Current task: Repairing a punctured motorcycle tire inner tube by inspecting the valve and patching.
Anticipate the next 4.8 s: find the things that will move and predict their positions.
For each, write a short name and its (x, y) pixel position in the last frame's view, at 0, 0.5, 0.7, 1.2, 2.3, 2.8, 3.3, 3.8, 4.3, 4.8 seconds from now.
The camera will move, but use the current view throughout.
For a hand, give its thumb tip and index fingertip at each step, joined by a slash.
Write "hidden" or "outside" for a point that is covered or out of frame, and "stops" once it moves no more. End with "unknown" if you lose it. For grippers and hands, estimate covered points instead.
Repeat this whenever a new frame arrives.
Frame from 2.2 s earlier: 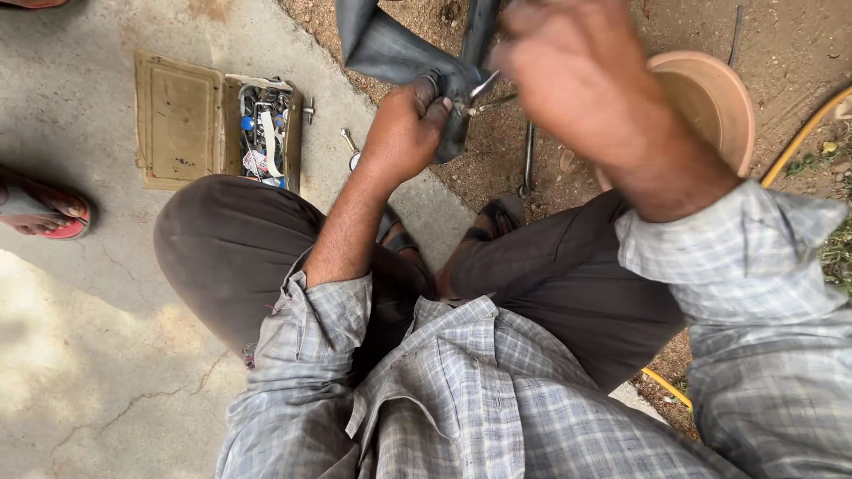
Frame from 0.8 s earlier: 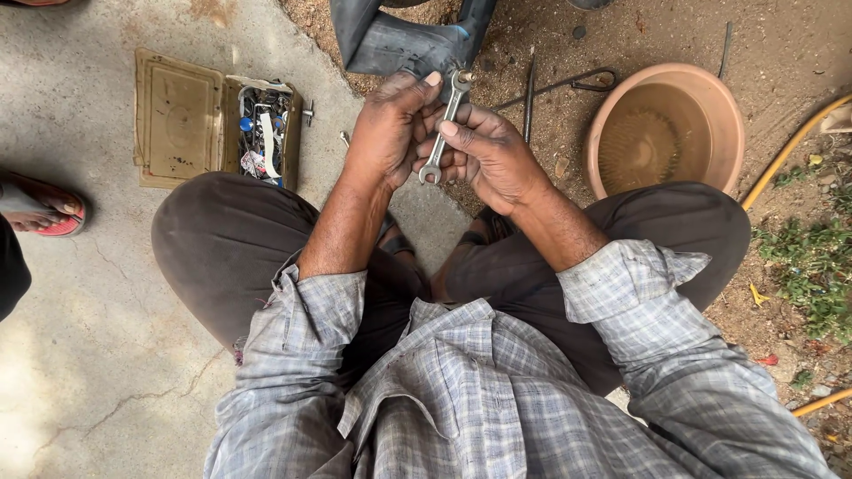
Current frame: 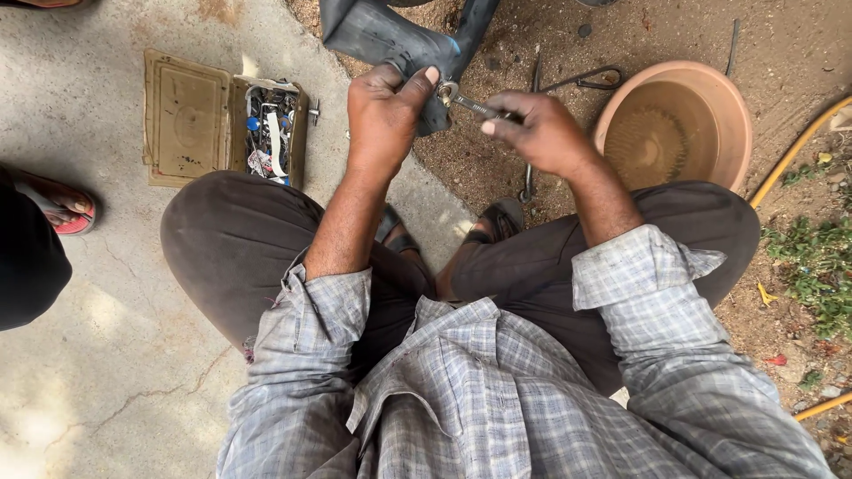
silver open-ended wrench: (486, 112) (509, 61) (506, 64) hidden (503, 84) (516, 72) (551, 49) (502, 82) (452, 118) (511, 79)
black rubber inner tube: (394, 40) (409, 38) (411, 38) (420, 48) stops
left hand: (433, 71)/(419, 100) (456, 78)/(439, 87) (474, 90)/(449, 86) (468, 115)/(463, 93) (490, 108)/(451, 83) (492, 120)/(450, 90) (483, 115)/(446, 83) (492, 118)/(449, 86) (469, 117)/(447, 83) (488, 119)/(445, 85)
right hand: (484, 127)/(483, 118) (558, 45)/(549, 48) (556, 47)/(547, 49) (452, 103)/(454, 81) (530, 60)/(520, 63) (525, 51)/(535, 39) (583, 30)/(584, 12) (531, 57)/(526, 58) (446, 119)/(444, 109) (551, 44)/(541, 43)

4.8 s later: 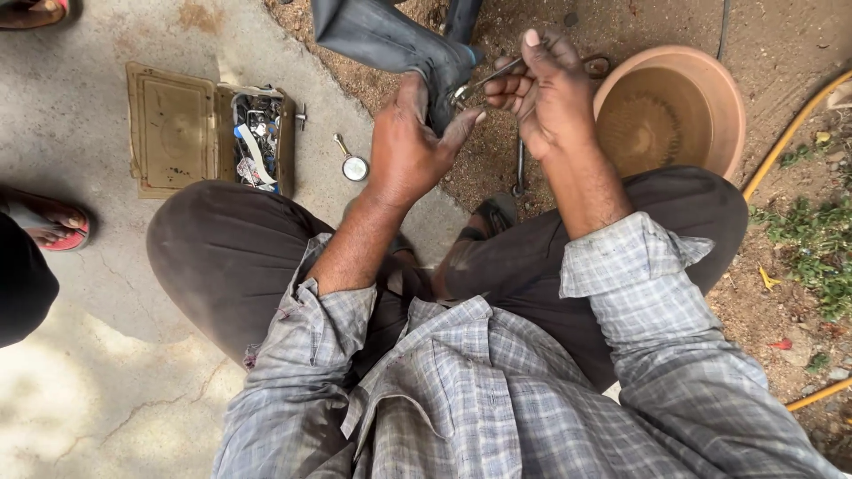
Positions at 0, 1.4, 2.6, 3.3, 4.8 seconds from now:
silver open-ended wrench: (498, 73) (445, 116) (542, 53) (442, 124) (499, 81)
left hand: (475, 114)/(431, 83) (463, 126)/(448, 96) (477, 119)/(426, 83) (461, 117)/(438, 86) (484, 124)/(441, 96)
right hand: (536, 35)/(527, 35) (448, 105)/(446, 89) (579, 19)/(566, 10) (428, 133)/(420, 119) (528, 48)/(516, 45)

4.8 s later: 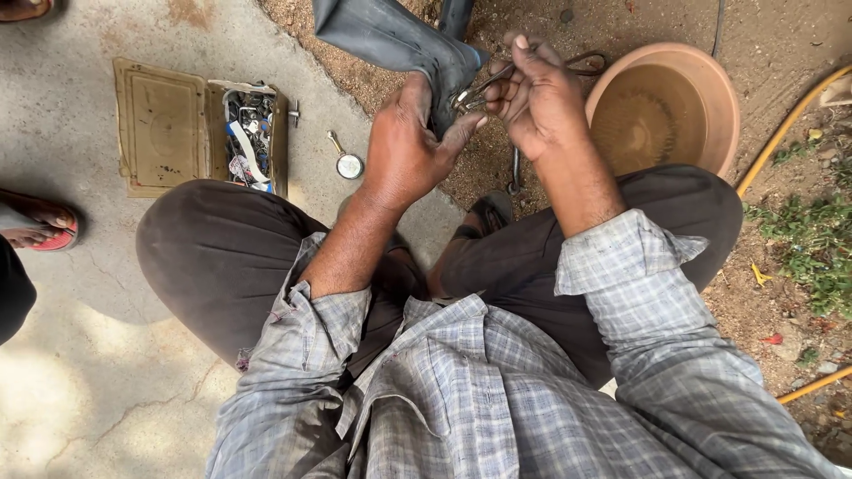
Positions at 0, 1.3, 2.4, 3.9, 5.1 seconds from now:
silver open-ended wrench: (495, 76) (507, 63) (431, 96) (485, 78) (515, 68)
left hand: (480, 120)/(436, 91) (476, 119)/(440, 81) (457, 118)/(428, 92) (461, 115)/(421, 75) (480, 119)/(432, 85)
right hand: (525, 42)/(512, 38) (505, 51)/(499, 40) (453, 105)/(444, 94) (488, 78)/(482, 62) (549, 30)/(539, 21)

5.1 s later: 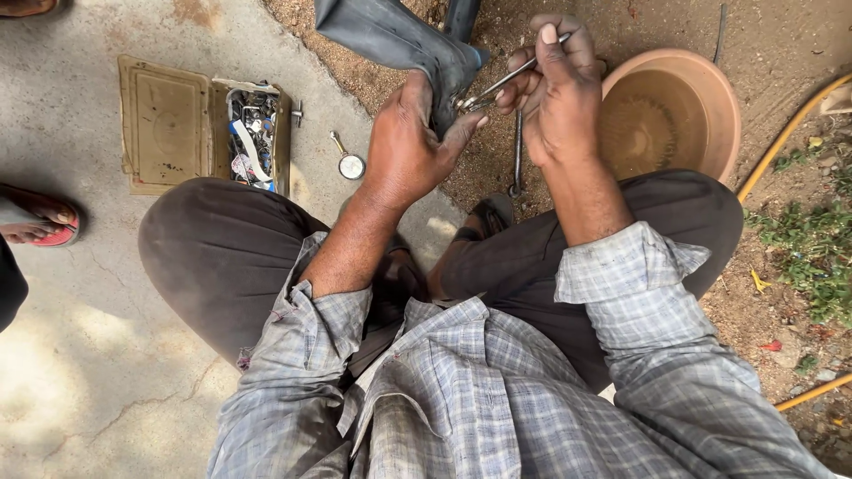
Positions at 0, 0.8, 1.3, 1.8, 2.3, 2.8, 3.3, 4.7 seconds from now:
silver open-ended wrench: (516, 72) (533, 62) (506, 75) (522, 68) (437, 145) (501, 81) (453, 88) (500, 78)
left hand: (482, 122)/(434, 87) (473, 120)/(429, 87) (476, 125)/(436, 89) (479, 123)/(433, 90) (455, 122)/(427, 90) (476, 127)/(430, 87) (459, 129)/(420, 85) (474, 126)/(432, 89)
right hand: (551, 36)/(541, 27) (546, 47)/(539, 30) (522, 46)/(513, 36) (558, 32)/(548, 18) (430, 134)/(421, 120) (540, 42)/(528, 34) (468, 112)/(464, 97) (536, 38)/(524, 34)

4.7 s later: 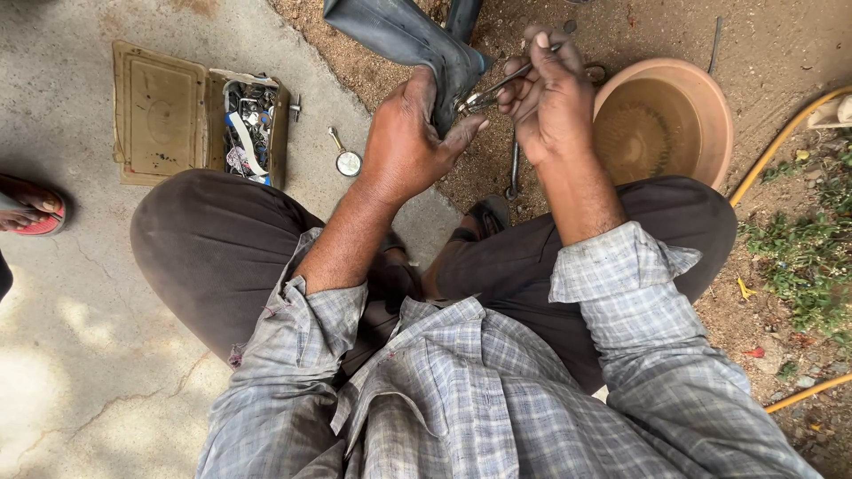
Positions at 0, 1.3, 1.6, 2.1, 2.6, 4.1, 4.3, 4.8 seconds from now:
silver open-ended wrench: (510, 77) (554, 57) (505, 84) (486, 99) (514, 88) (514, 73) (459, 123) (509, 80)
left hand: (483, 124)/(442, 84) (474, 122)/(431, 79) (480, 122)/(439, 87) (477, 119)/(434, 82) (464, 119)/(427, 81) (473, 121)/(434, 80) (461, 119)/(438, 85) (483, 118)/(440, 76)
right hand: (548, 39)/(536, 34) (573, 41)/(570, 13) (533, 54)/(522, 48) (508, 74)/(498, 76) (530, 75)/(533, 45) (520, 51)/(518, 37) (442, 125)/(429, 110) (540, 45)/(529, 38)

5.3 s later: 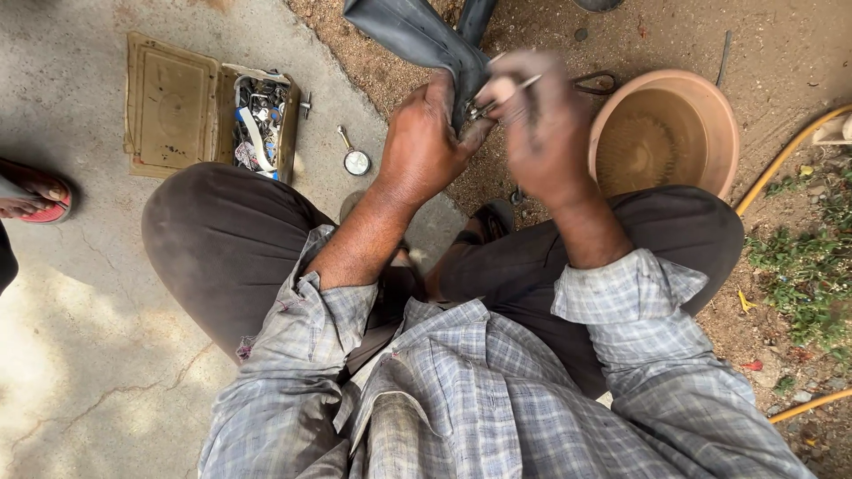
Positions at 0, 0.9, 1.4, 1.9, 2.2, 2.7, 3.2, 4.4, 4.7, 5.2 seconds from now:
silver open-ended wrench: (509, 93) (506, 88) (520, 73) (547, 75) (517, 89) (504, 93) (500, 101) (517, 89) (447, 105) (537, 76)
left hand: (480, 119)/(452, 76) (493, 115)/(453, 72) (479, 125)/(445, 74) (492, 120)/(446, 66) (499, 119)/(454, 74) (496, 113)/(451, 67) (492, 112)/(448, 72) (494, 124)/(450, 74) (481, 123)/(447, 77) (491, 123)/(448, 76)
right hand: (515, 75)/(512, 61) (529, 62)/(521, 59) (517, 61)/(512, 52) (586, 42)/(582, 27) (544, 59)/(536, 52) (526, 72)/(514, 69) (521, 78)/(511, 84) (542, 58)/(536, 49) (492, 97)/(485, 87) (569, 45)/(566, 31)

